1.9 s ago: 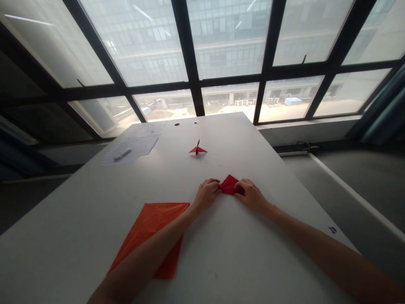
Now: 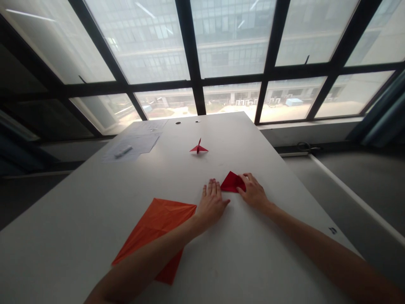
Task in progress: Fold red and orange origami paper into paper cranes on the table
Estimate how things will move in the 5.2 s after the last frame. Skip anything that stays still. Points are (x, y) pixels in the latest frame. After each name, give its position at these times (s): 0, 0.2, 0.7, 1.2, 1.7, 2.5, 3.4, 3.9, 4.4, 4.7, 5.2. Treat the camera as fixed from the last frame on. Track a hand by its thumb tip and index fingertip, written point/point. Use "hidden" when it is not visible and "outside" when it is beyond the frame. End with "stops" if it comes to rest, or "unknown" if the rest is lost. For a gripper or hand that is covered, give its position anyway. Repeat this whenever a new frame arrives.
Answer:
red origami paper being folded: (232, 183) (236, 187) (241, 195) (239, 197) (238, 197) (242, 199) (234, 191) (234, 190) (236, 193) (241, 190) (241, 191)
left hand: (230, 201)/(222, 183) (239, 209)/(236, 189) (235, 205)/(239, 193) (235, 206)/(237, 190) (237, 208)/(239, 189) (230, 197)/(236, 192) (235, 202)/(234, 201) (233, 200)/(237, 199) (233, 195)/(235, 194) (237, 201)/(240, 195) (243, 212)/(245, 200)
right hand: (239, 187)/(238, 176) (239, 190)/(242, 184) (245, 188)/(241, 188) (246, 197)/(239, 199) (240, 209)/(236, 194) (246, 193)/(241, 191) (236, 196)/(236, 198) (237, 200)/(234, 202) (241, 194)/(239, 196) (249, 189)/(247, 189) (243, 187)/(244, 190)

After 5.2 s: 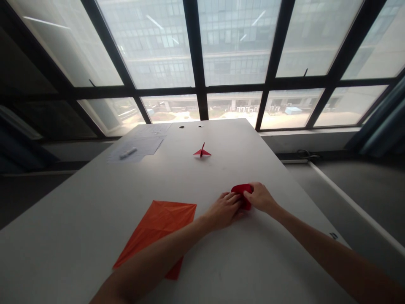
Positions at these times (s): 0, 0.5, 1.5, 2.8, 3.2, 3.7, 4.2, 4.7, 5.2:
red origami paper being folded: (243, 195) (246, 194) (243, 207) (239, 200) (232, 205) (233, 202) (234, 202) (238, 202) (233, 192)
left hand: (245, 215)/(247, 204) (242, 207)/(244, 203) (234, 199)/(239, 197) (236, 193)/(239, 188) (229, 194)/(230, 195) (229, 195)/(234, 192) (230, 192)/(234, 189) (234, 189)/(238, 184) (231, 187)/(234, 190)
right hand: (245, 191)/(246, 194) (252, 190)/(250, 191) (242, 192)/(239, 195) (244, 190)/(241, 191) (237, 195)/(232, 194) (241, 193)/(237, 195) (239, 194)/(236, 198) (242, 190)/(239, 193) (248, 183)/(238, 183)

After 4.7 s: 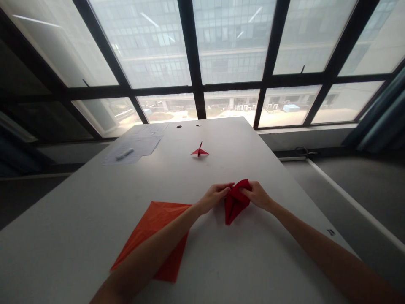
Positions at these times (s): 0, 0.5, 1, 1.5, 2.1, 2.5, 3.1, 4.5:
red origami paper being folded: (236, 201) (231, 191) (232, 197) (230, 199) (228, 204) (231, 200) (231, 195) (231, 203)
left hand: (232, 188)/(236, 183) (229, 186)/(232, 189) (231, 187)/(232, 178) (232, 188)/(234, 185) (230, 187)/(231, 186) (222, 180)/(231, 180) (227, 184)/(227, 175) (223, 179)/(228, 182)
right hand: (240, 189)/(237, 192) (246, 182)/(236, 182) (234, 193)/(234, 188) (233, 195)/(234, 194) (232, 199)/(232, 194) (235, 195)/(234, 191) (231, 199)/(230, 191) (234, 193)/(236, 203)

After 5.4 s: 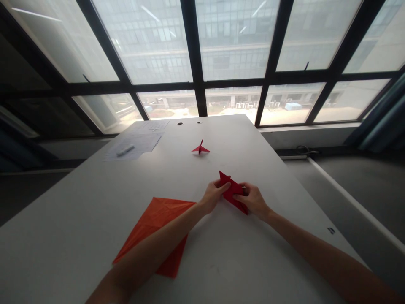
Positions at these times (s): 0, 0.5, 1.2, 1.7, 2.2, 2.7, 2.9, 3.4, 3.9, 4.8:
red origami paper being folded: (233, 193) (235, 193) (236, 198) (235, 197) (236, 198) (236, 196) (240, 198) (245, 194) (249, 197) (242, 194)
left hand: (230, 184)/(232, 179) (234, 189)/(234, 185) (231, 192)/(237, 189) (225, 189)/(233, 178) (227, 190)/(227, 186) (226, 187)/(230, 183) (229, 189)/(232, 190) (237, 202)/(244, 196) (237, 202)/(241, 200) (239, 210)/(239, 202)
right hand: (233, 195)/(234, 187) (238, 188)/(236, 186) (245, 193)/(235, 192) (245, 188)/(239, 180) (244, 188)/(241, 187) (246, 186)/(243, 186) (244, 186)/(240, 182) (247, 187)/(244, 186) (253, 194)/(249, 195) (254, 197)/(248, 195)

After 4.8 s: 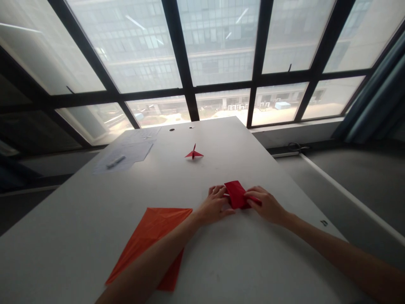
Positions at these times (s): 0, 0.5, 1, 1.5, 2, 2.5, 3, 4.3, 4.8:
left hand: (236, 212)/(235, 203) (233, 207)/(236, 202) (238, 215)/(244, 204) (232, 205)/(235, 190) (230, 202)/(232, 203) (230, 201)/(233, 203) (230, 201)/(228, 204) (238, 219)/(237, 194) (239, 218)/(237, 193)
right hand: (249, 198)/(243, 195) (245, 207)/(239, 207) (248, 193)/(246, 189) (249, 193)/(246, 188) (247, 193)/(248, 199) (245, 196)/(247, 203) (246, 195)/(250, 201) (241, 219)/(238, 195) (244, 208)/(247, 187)

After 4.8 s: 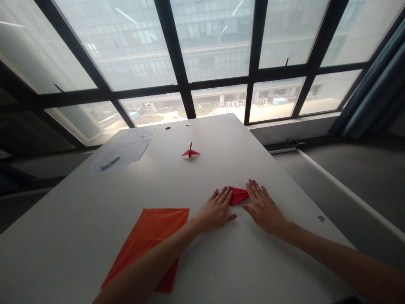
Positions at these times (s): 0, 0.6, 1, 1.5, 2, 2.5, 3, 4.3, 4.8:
left hand: (238, 217)/(236, 192) (225, 193)/(228, 186) (231, 202)/(236, 189) (236, 214)/(233, 191) (237, 215)/(234, 191) (228, 199)/(231, 189) (237, 210)/(237, 195) (233, 205)/(235, 191) (226, 195)/(230, 188)
right hand: (243, 206)/(245, 185) (241, 194)/(232, 193) (236, 192)/(231, 192) (235, 201)/(230, 186) (242, 186)/(237, 174) (236, 195)/(240, 189) (242, 192)/(243, 194) (241, 191)/(236, 190) (239, 189)/(235, 188)

